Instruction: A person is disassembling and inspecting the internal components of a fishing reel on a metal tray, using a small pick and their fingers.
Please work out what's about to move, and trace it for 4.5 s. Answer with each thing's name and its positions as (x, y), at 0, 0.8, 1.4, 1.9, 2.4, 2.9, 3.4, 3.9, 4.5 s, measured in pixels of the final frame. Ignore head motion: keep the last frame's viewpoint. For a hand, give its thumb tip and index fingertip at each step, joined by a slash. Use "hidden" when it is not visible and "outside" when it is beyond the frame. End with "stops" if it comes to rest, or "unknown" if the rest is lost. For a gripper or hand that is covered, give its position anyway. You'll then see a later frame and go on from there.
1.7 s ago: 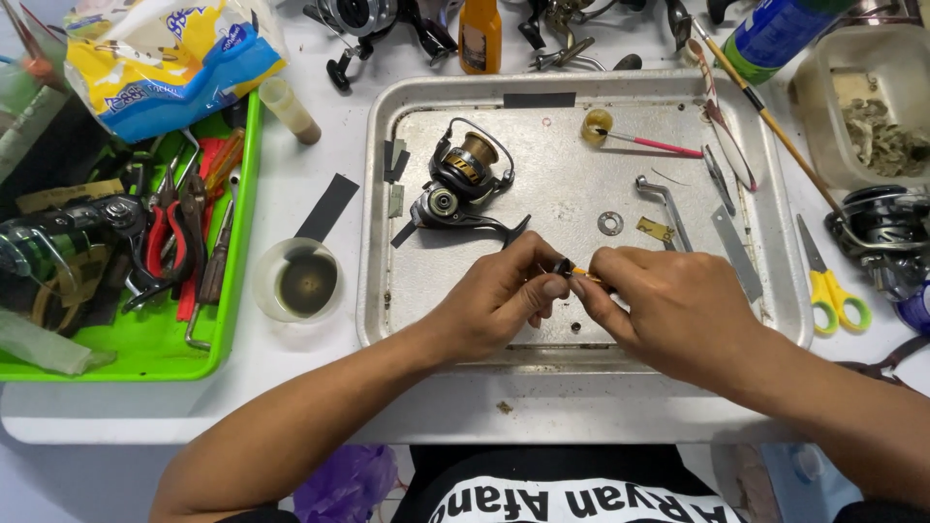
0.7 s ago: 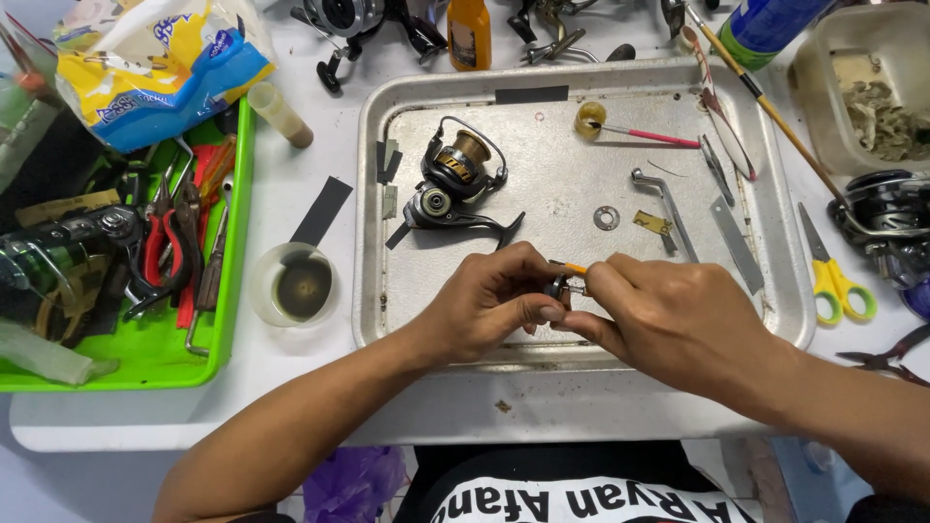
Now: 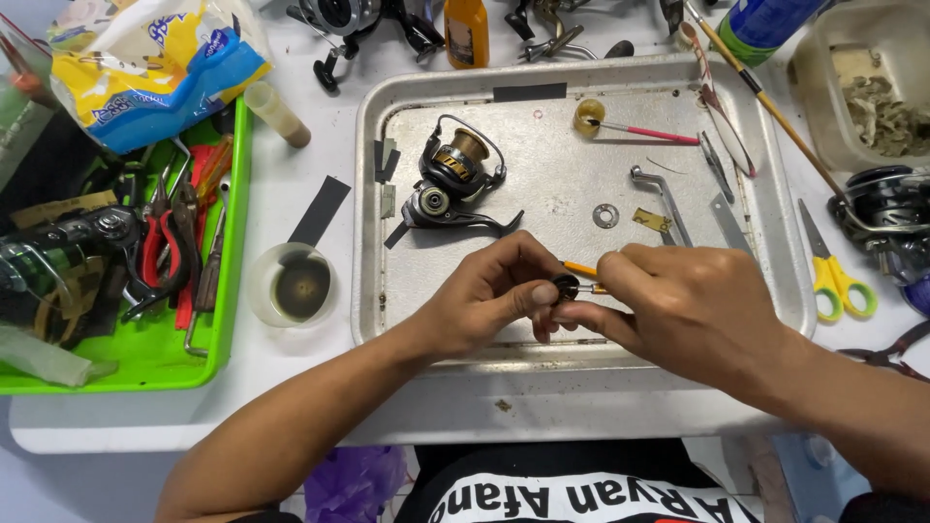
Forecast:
round black reel cap: (565, 288) (561, 283) (557, 281) (561, 295) (560, 280) (547, 271) (548, 273) stops
small black and orange screwdriver pick: (594, 289) (589, 287) (579, 288) (581, 296) (592, 283) (603, 265) (581, 274) (622, 286) (589, 294)
left hand: (552, 295)/(563, 285) (557, 302)/(547, 282) (562, 296)/(538, 293) (562, 313)/(547, 304) (550, 286)/(554, 277) (533, 268)/(567, 260) (544, 285)/(569, 265) (538, 280)/(568, 254) (550, 290)/(572, 266)
right hand: (560, 316)/(633, 298) (566, 308)/(622, 295) (562, 308)/(618, 295) (570, 310)/(616, 297) (562, 309)/(616, 290) (609, 270)/(600, 256) (599, 273)/(585, 268) (602, 291)/(604, 278) (591, 295)/(594, 288)

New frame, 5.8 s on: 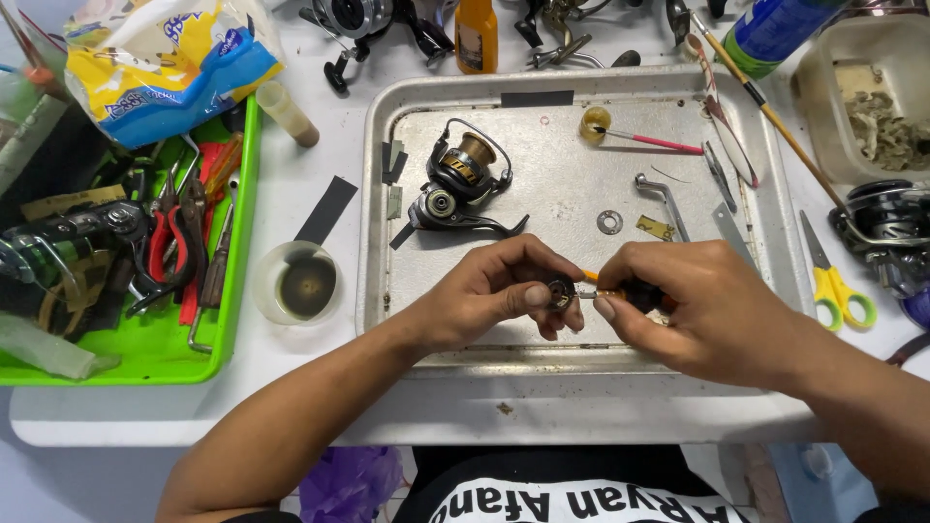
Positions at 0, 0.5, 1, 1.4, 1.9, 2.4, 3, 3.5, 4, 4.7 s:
round black reel cap: (559, 293) (563, 294) (550, 259) (515, 278) (479, 314) (461, 295) (460, 300) (454, 294) (459, 290) (536, 274)
small black and orange screwdriver pick: (634, 295) (615, 303) (651, 226) (637, 231) (634, 233) (637, 233) (637, 233) (634, 233) (635, 236) (611, 284)
left hand: (546, 294)/(574, 282) (549, 292)/(555, 291) (535, 253)/(541, 258) (529, 302)/(528, 263) (465, 332)/(463, 303) (461, 308)/(453, 293) (429, 284)/(436, 297) (444, 302)/(440, 283) (451, 299)/(446, 287) (529, 282)/(526, 255)
right hand: (600, 305)/(603, 300) (589, 302)/(604, 295) (625, 231)/(628, 220) (615, 234)/(627, 223) (614, 239)/(626, 227) (613, 237)/(628, 223) (614, 237)/(628, 224) (612, 239)/(629, 228) (613, 243)/(627, 229) (570, 314)/(580, 269)

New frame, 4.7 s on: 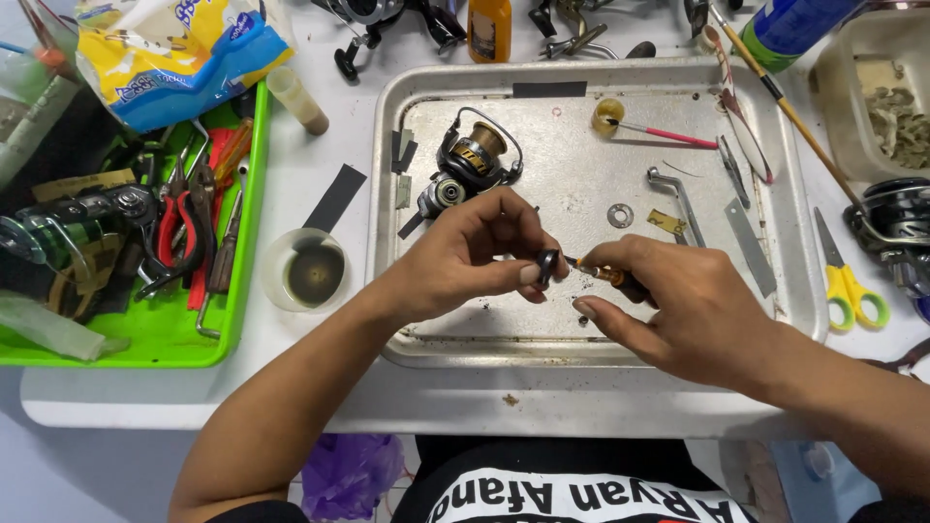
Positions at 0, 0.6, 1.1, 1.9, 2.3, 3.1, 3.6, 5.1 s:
round black reel cap: (548, 267) (585, 273) (560, 273) (522, 274) (518, 277) (500, 242) hidden (476, 274)
small black and orange screwdriver pick: (622, 279) (629, 276) (619, 274) (632, 266) (630, 267) (627, 238) (626, 251) (652, 267)
black and gold reel spool: (480, 150) (480, 150) (480, 150) (480, 150) (480, 150) (480, 150) (480, 150) (544, 107)
left hand: (540, 275)/(538, 248) (564, 284)/(575, 265) (546, 255)/(546, 280) (568, 274)/(557, 288) (569, 278)/(553, 294) (499, 269)/(498, 254) (480, 297)/(484, 287) (483, 207)/(446, 100)
right hand: (580, 308)/(591, 263) (585, 290)/(593, 267) (593, 285)/(593, 267) (588, 268)/(590, 261) (597, 260)/(588, 260) (619, 249)/(636, 237) (617, 264)/(646, 251) (542, 109)/(542, 78)

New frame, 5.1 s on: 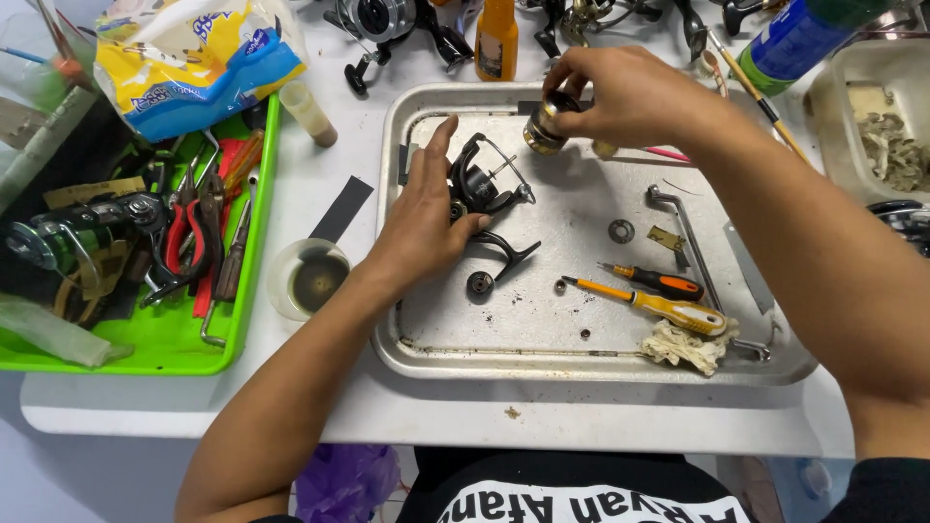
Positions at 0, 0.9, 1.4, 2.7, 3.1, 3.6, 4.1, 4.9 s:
round black reel cap: (481, 285) (481, 285) (504, 278) (580, 310) (576, 298) (523, 257) (509, 285) (548, 325)
small black and orange screwdriver pick: (654, 280) hidden hidden hidden hidden (636, 272) (616, 268) hidden
black and gold reel spool: (551, 123) (554, 143) stops
left hand: (489, 219)/(455, 115) (478, 227)/(450, 236) (496, 297)/(507, 258) (584, 347)/(587, 292) (583, 322)/(581, 276) (518, 279)/(531, 248) (505, 307)/(512, 274) (579, 351)/(574, 321)
right hand: (548, 126)/(548, 95) (564, 229)/(605, 230) (578, 286)/(579, 277) (597, 313)/(578, 320) (595, 300)/(580, 309) (618, 280)/(620, 269) (592, 343)/(594, 330) (603, 329)/(589, 318)

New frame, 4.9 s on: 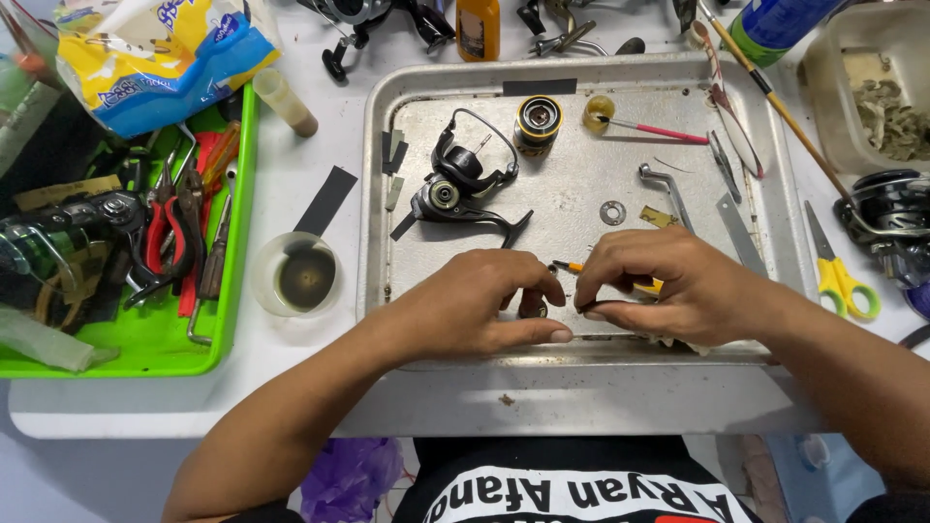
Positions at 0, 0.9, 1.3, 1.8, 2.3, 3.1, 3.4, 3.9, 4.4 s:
small black and orange screwdriver pick: hidden hidden hidden (613, 256) (622, 249) (588, 286) stops
tiny dark metal bushing: (584, 308) (570, 301) (567, 300) (561, 297) (561, 293) (560, 287) stops
left hand: (568, 340)/(563, 309) (565, 306)/(569, 299) (568, 312)/(566, 302) (565, 309)/(553, 299) (560, 303)/(560, 293) (565, 298)/(555, 287) stops
right hand: (591, 317)/(577, 306) (574, 302)/(564, 295) (585, 308)/(585, 276) (617, 301)/(633, 271) (614, 260)/(642, 243) (597, 289)/(576, 276) (598, 295)/(573, 275) (598, 293)/(565, 270) (595, 292)/(566, 272)

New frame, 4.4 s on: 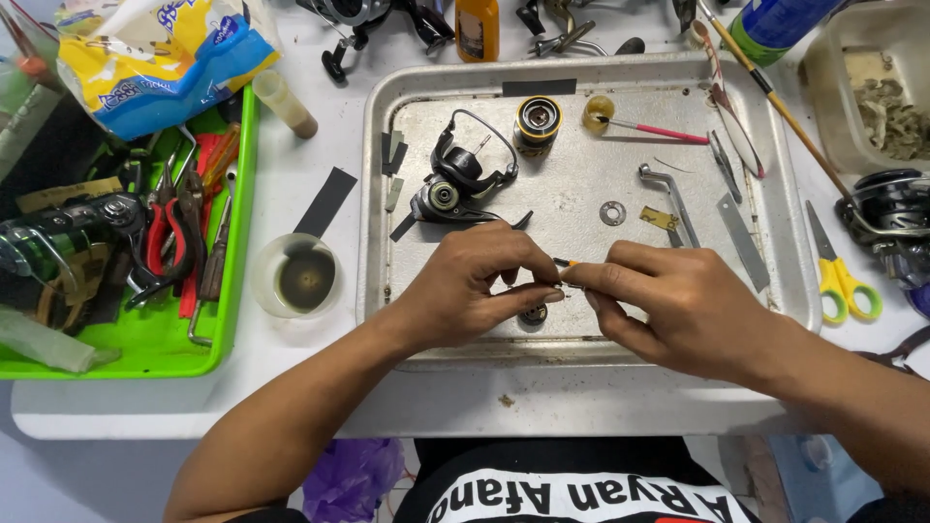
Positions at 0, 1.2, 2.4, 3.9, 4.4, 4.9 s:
small black and orange screwdriver pick: (584, 286) (624, 292) (590, 288) stops

